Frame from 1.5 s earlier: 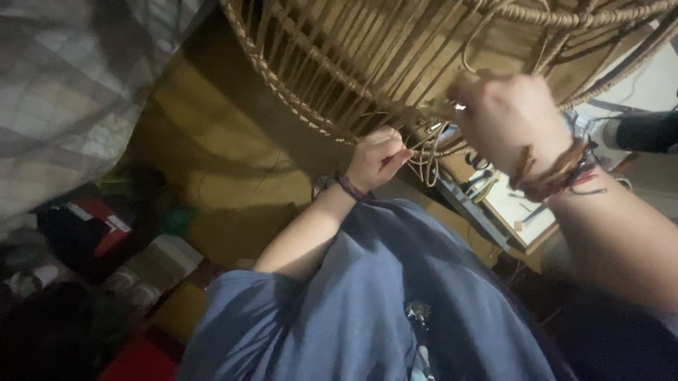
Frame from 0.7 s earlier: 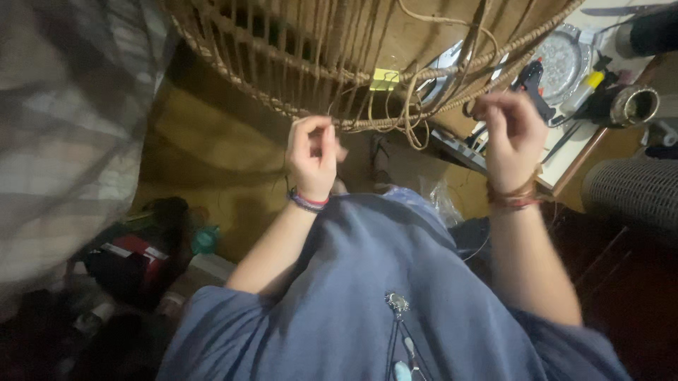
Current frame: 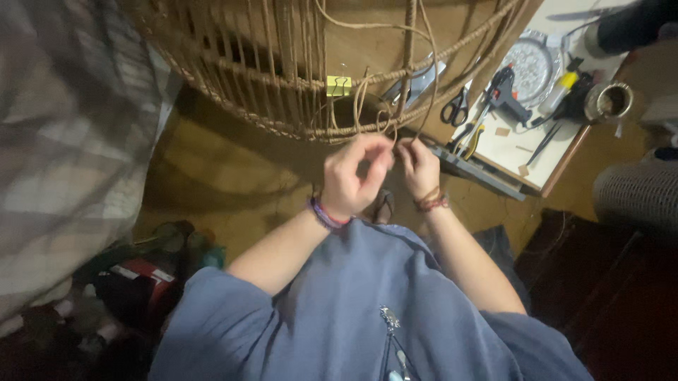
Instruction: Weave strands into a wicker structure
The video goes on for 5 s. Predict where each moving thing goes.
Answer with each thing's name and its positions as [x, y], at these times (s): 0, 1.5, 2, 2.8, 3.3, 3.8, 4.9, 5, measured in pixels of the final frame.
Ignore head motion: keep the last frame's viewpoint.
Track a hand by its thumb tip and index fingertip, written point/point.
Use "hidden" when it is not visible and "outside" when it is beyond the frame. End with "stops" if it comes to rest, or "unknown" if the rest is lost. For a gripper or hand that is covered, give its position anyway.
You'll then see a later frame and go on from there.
long tan weaving cord: [408, 122] [385, 115] [395, 87] [389, 90] [389, 95] [375, 82] [380, 59] [382, 54]
left hand: [387, 153]/[391, 146] [392, 163]/[418, 147] [395, 175]/[403, 170] [328, 27]/[370, 15] [329, 5]/outside [394, 129]/[397, 160] [352, 118]/[362, 161] [380, 209]/[378, 220]
right hand: [399, 148]/[398, 146] [392, 146]/[392, 167] [419, 58]/[395, 64] [399, 113]/[404, 113] [386, 145]/[391, 138] outside [378, 138]/[349, 141] [427, 98]/[376, 95]

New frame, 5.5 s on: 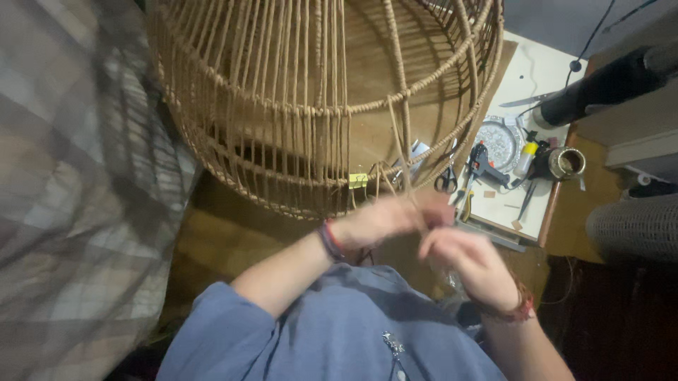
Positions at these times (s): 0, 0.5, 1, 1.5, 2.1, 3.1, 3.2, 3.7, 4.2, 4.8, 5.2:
long tan weaving cord: [411, 196] [404, 223] [415, 207] [419, 203] [409, 217] [440, 203] [396, 206] [387, 198] [398, 205] [430, 234] [425, 216]
left hand: [411, 214]/[426, 211] [388, 182]/[419, 183] [419, 234]/[416, 256] [427, 273]/[411, 283] [412, 235]/[431, 231] [394, 266]/[417, 264] [410, 270]/[412, 266] [393, 272]/[400, 233] [399, 263]/[402, 262] [414, 234]/[419, 232] [419, 276]/[413, 275]
right hand: [438, 236]/[418, 243] [424, 244]/[419, 247] [436, 245]/[427, 241] [444, 221]/[416, 220] [429, 260]/[434, 266] [439, 235]/[423, 231] [450, 231]/[417, 223] [449, 246]/[426, 220] [477, 225]/[459, 231] [461, 285]/[459, 290] [449, 249]/[426, 246]

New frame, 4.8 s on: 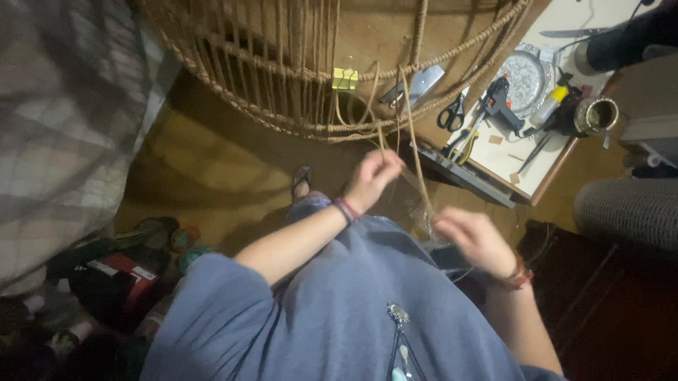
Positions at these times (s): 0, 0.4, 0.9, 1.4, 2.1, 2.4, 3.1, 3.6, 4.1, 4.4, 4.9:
long tan weaving cord: [415, 164] [415, 141] [418, 147] [395, 153] [388, 161] [403, 148] [404, 150] [404, 156] [402, 161] [398, 170] [380, 147]
left hand: [396, 159]/[403, 159] [393, 209]/[386, 208] [389, 214]/[397, 207] [386, 193]/[419, 168] [379, 192]/[401, 177] [390, 206]/[408, 193] [396, 207]/[396, 216] [395, 192]/[406, 183] [388, 178]/[414, 147] [395, 198]/[420, 180] [383, 169]/[401, 169]
right hand: [437, 223]/[433, 228] [434, 178]/[407, 173] [428, 187]/[406, 179] [398, 220]/[399, 217] [406, 201]/[401, 212] [408, 191]/[402, 196] [421, 177]/[395, 175] [410, 187]/[396, 195] [404, 210]/[410, 211] [410, 211]/[406, 208] [408, 206]/[403, 198]

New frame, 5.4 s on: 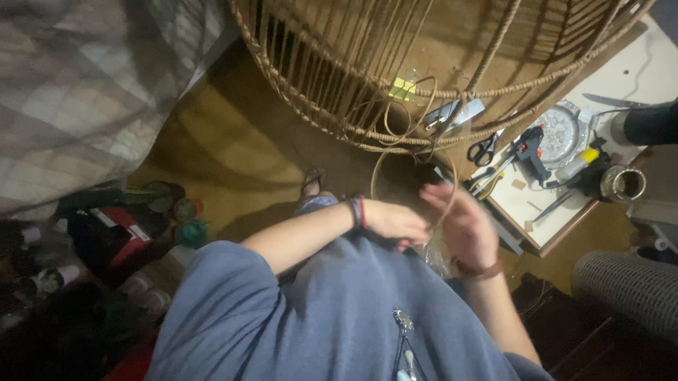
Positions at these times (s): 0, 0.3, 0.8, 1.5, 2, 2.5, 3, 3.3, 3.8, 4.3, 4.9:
long tan weaving cord: [449, 169] [417, 164] [459, 170] [446, 164] [444, 168] [427, 166] [433, 177] [416, 214] [472, 155] [465, 160] [434, 154]
left hand: [425, 228]/[417, 237] [412, 182]/[419, 205] [426, 221]/[427, 224] [420, 209]/[413, 220] [406, 212]/[417, 209] [430, 191]/[449, 184] [405, 174]/[412, 179] [398, 145]/[393, 147] [384, 176]/[382, 173] [390, 163]/[419, 131] [421, 161]/[426, 163]
right hand: [443, 218]/[432, 209] [427, 218]/[424, 209] [453, 212]/[435, 191] [441, 211]/[432, 187] [465, 208]/[431, 197] [440, 209]/[433, 211] [437, 216]/[430, 221] [426, 234]/[432, 212] [490, 179]/[473, 187] [481, 199]/[466, 182] [443, 210]/[438, 207]

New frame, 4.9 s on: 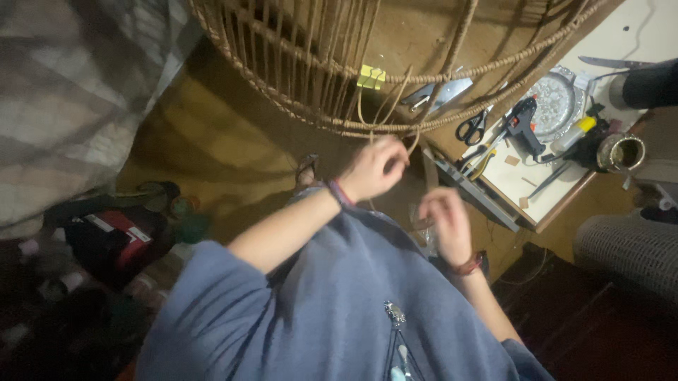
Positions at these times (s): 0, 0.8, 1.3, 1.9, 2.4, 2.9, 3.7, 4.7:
long tan weaving cord: [413, 146] [429, 141] [423, 145] [383, 154] [396, 163] [406, 161] [418, 174] [388, 171]
left hand: [400, 155]/[406, 157] [383, 210]/[384, 205] [424, 186]/[409, 174] [388, 199]/[419, 185] [411, 196]/[425, 197] [409, 193]/[426, 195] [400, 216]/[428, 185] [384, 141]/[387, 159]
right hand: [426, 206]/[421, 202] [438, 173]/[407, 171] [420, 212]/[411, 206] [384, 221]/[389, 216] [415, 215]/[415, 207] [400, 229]/[398, 210] [422, 210]/[417, 199] [434, 196]/[426, 184]

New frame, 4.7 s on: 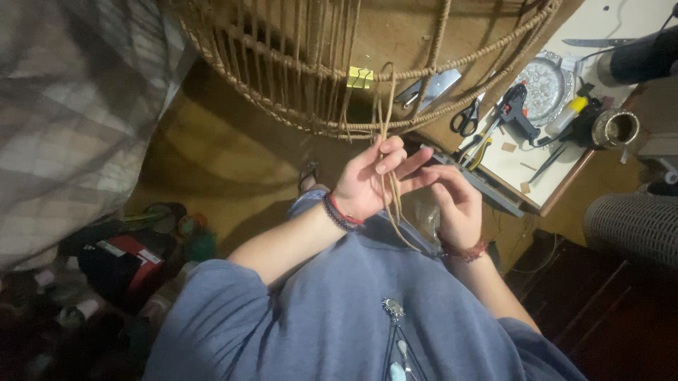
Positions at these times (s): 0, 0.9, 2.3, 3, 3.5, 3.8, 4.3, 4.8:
long tan weaving cord: [386, 164] [384, 167] [411, 150] [437, 156] [406, 141] [410, 152] [399, 135] [430, 164]
left hand: [379, 136]/[384, 152] [376, 129]/[373, 145] [396, 159]/[419, 162] [390, 201]/[401, 191] [402, 164]/[422, 167] [402, 191]/[415, 182] [405, 173]/[422, 168] [401, 208]/[395, 212]
right hand: [433, 184]/[424, 174] [407, 159]/[411, 150] [418, 194]/[416, 191] [433, 201]/[418, 176] [410, 201]/[410, 197] [424, 191]/[419, 201] [418, 203]/[411, 191] [433, 193]/[416, 165]

